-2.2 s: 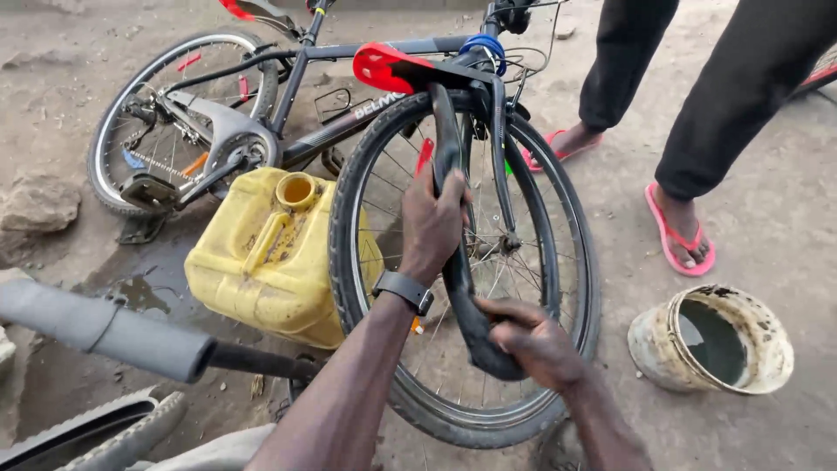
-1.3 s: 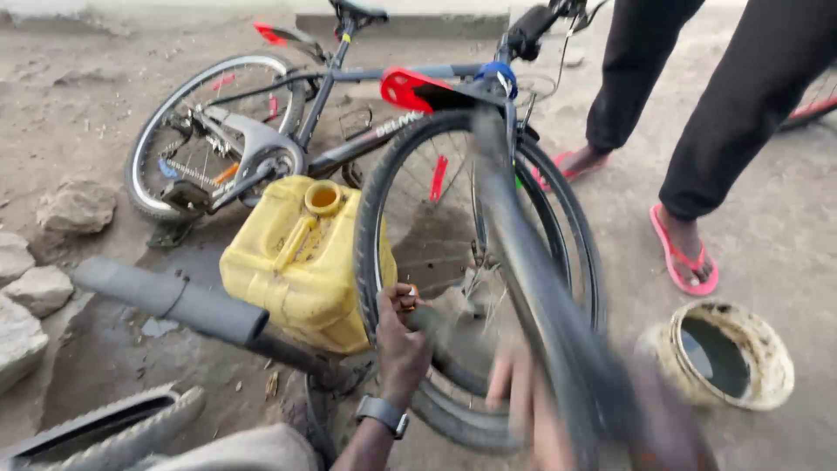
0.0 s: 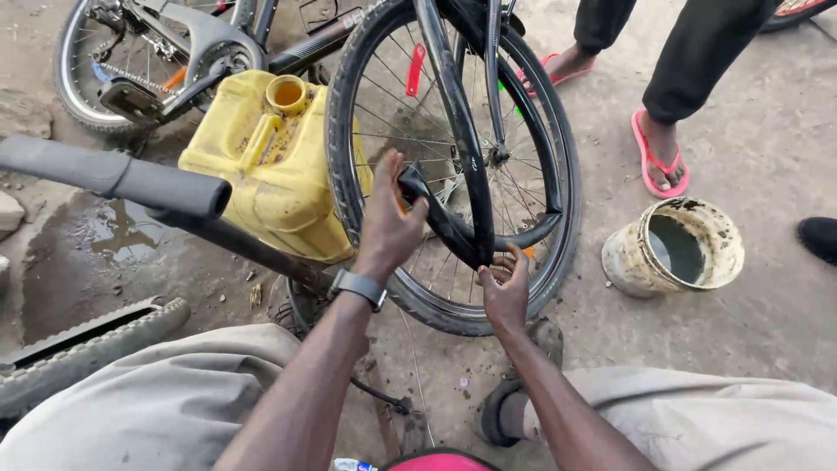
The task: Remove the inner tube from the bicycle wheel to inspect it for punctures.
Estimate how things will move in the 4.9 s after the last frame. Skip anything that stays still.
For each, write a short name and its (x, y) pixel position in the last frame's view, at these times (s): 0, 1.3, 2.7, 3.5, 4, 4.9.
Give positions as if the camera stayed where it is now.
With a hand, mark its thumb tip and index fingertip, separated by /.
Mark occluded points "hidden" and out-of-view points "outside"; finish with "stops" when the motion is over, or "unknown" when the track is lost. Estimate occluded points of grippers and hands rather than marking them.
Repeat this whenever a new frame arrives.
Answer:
black rubber inner tube: (473, 183) (459, 170) stops
left hand: (422, 207)/(392, 150) (395, 270)/(399, 269) (438, 313)/(446, 301) (438, 302)/(435, 312) (444, 310)/(438, 311) (434, 340)/(437, 306)
right hand: (485, 267)/(511, 244) (468, 338)/(473, 313) (474, 345)/(487, 327) (478, 337)/(478, 322) (447, 332)/(450, 324) (426, 295)/(426, 283)

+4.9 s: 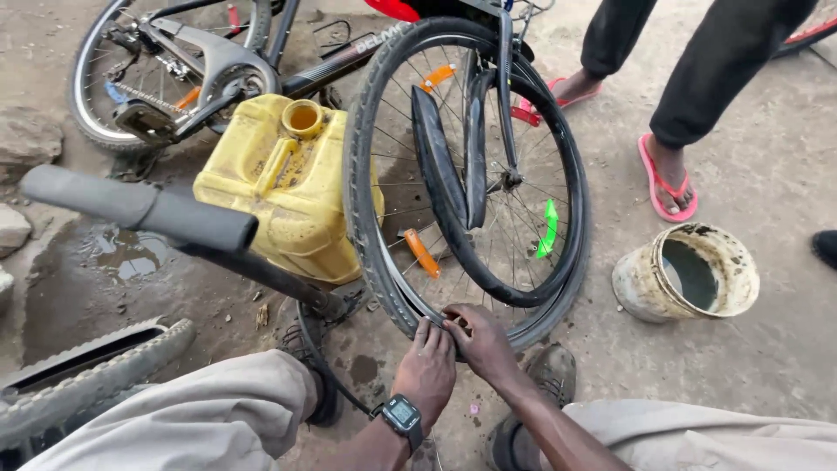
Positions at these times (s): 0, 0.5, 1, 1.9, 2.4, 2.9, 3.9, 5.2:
bicycle front wheel with tire: (471, 179) (458, 194) (444, 192) (434, 198) (441, 194) (459, 193) (481, 192) (480, 193)
left hand: (452, 368)/(454, 332) (440, 376)/(439, 344) (429, 371)/(433, 345) (423, 373)/(428, 354) (425, 372)/(433, 352) (430, 379)/(441, 342) (458, 341)/(455, 337) (472, 357)/(473, 344)
right hand: (445, 322)/(444, 309) (424, 325)/(443, 302) (421, 324)/(433, 311) (413, 317)/(431, 314) (427, 325)/(428, 310) (430, 325)/(438, 314) (486, 338)/(507, 357) (517, 361)/(507, 363)

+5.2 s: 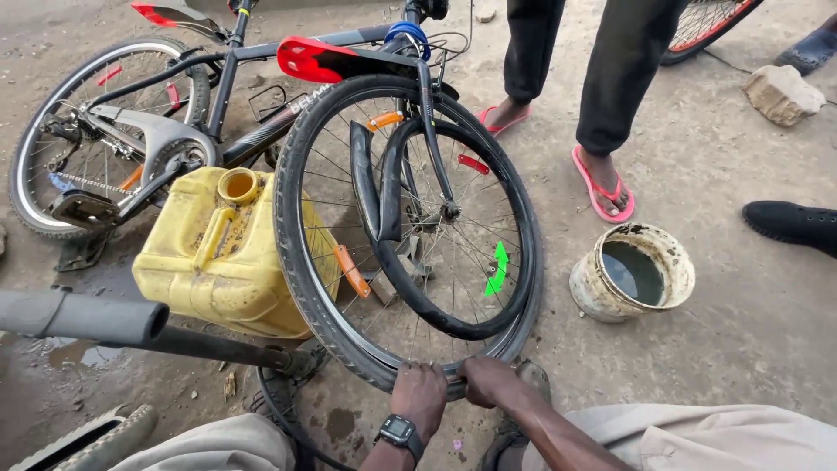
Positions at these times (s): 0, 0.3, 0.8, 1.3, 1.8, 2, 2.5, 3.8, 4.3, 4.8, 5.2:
black rubber inner tube: (392, 225) (392, 225) (392, 225) (392, 225) (392, 225) (392, 225) (392, 225) (335, 201) (337, 219) (290, 227) (310, 217)
left hand: (433, 393)/(433, 379) (434, 383)/(431, 380) (426, 390)/(424, 383) (429, 427)/(426, 377) (435, 409)/(425, 385) (434, 397)/(426, 386) (433, 402)/(435, 383) (433, 386)/(431, 377) (435, 390)/(432, 380) (439, 391)/(446, 352) (430, 397)/(429, 382)
right hand: (476, 389)/(468, 392) (446, 390)/(450, 393) (484, 386)/(470, 381) (482, 389)/(462, 385) (458, 358)/(453, 361) (469, 356)/(462, 358) (467, 367)/(454, 357) (411, 316)/(409, 304) (459, 322)/(460, 298) (377, 347)/(379, 320) (423, 340)/(429, 320)

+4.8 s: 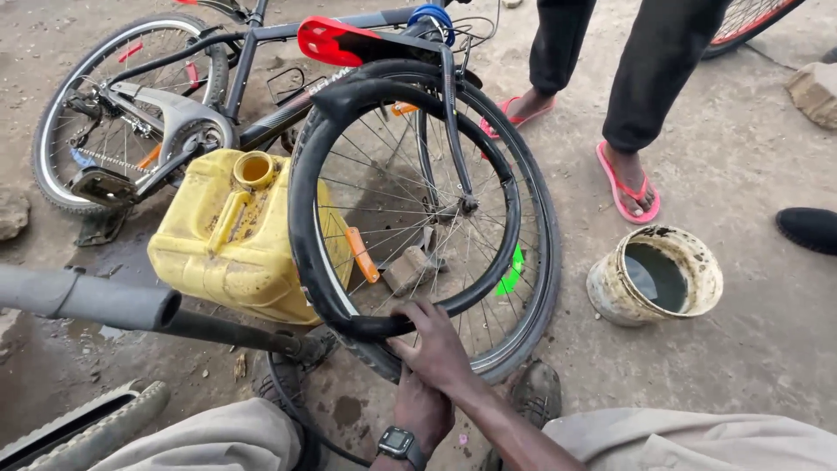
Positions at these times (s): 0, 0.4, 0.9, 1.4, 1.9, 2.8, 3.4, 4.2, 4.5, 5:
black rubber inner tube: (305, 216) (326, 206) (339, 198) stops
left hand: (449, 389)/(457, 350) (439, 395)/(438, 379) (436, 390)/(435, 380) (454, 387)/(453, 362) (417, 361)/(417, 363) (421, 361)/(421, 356) (431, 382)/(423, 367) (432, 392)/(421, 372) (417, 371)/(417, 364) (423, 355)/(429, 349)
right hand: (388, 342)/(391, 315) (435, 337)/(441, 316) (477, 367)/(477, 360) (457, 392)/(461, 383) (459, 405)/(464, 375) (428, 359)/(442, 377) (472, 396)/(471, 372) (473, 396)/(480, 376) (468, 390)/(480, 374) (466, 389)/(483, 376)

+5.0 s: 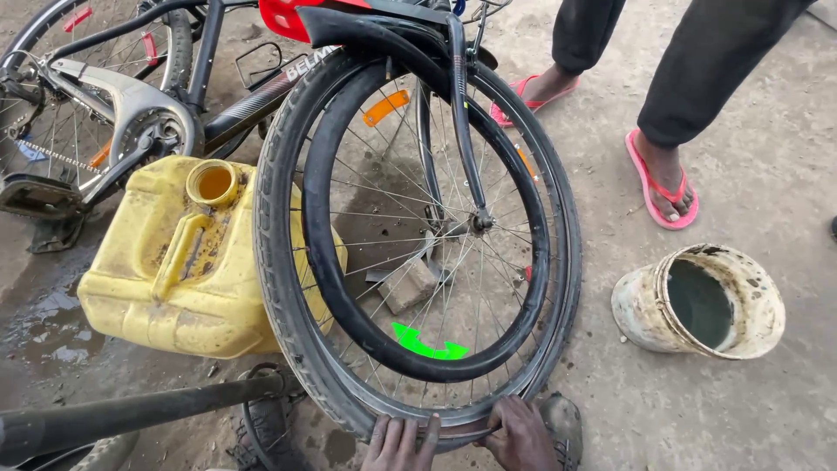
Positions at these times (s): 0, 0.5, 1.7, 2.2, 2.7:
black rubber inner tube: (318, 209) (318, 209) (341, 246) (444, 273) (398, 269)
bicycle front wheel with tire: (425, 238) (426, 243) (406, 287) (405, 297) (405, 297)
left hand: (426, 429)/(433, 417) (433, 453)/(434, 418) (413, 428)/(413, 425) (440, 399)/(439, 371) (461, 430)/(461, 378)
right hand: (475, 442)/(496, 430) (484, 444)/(462, 400) (374, 393)/(377, 352) outside (405, 415)/(401, 333)

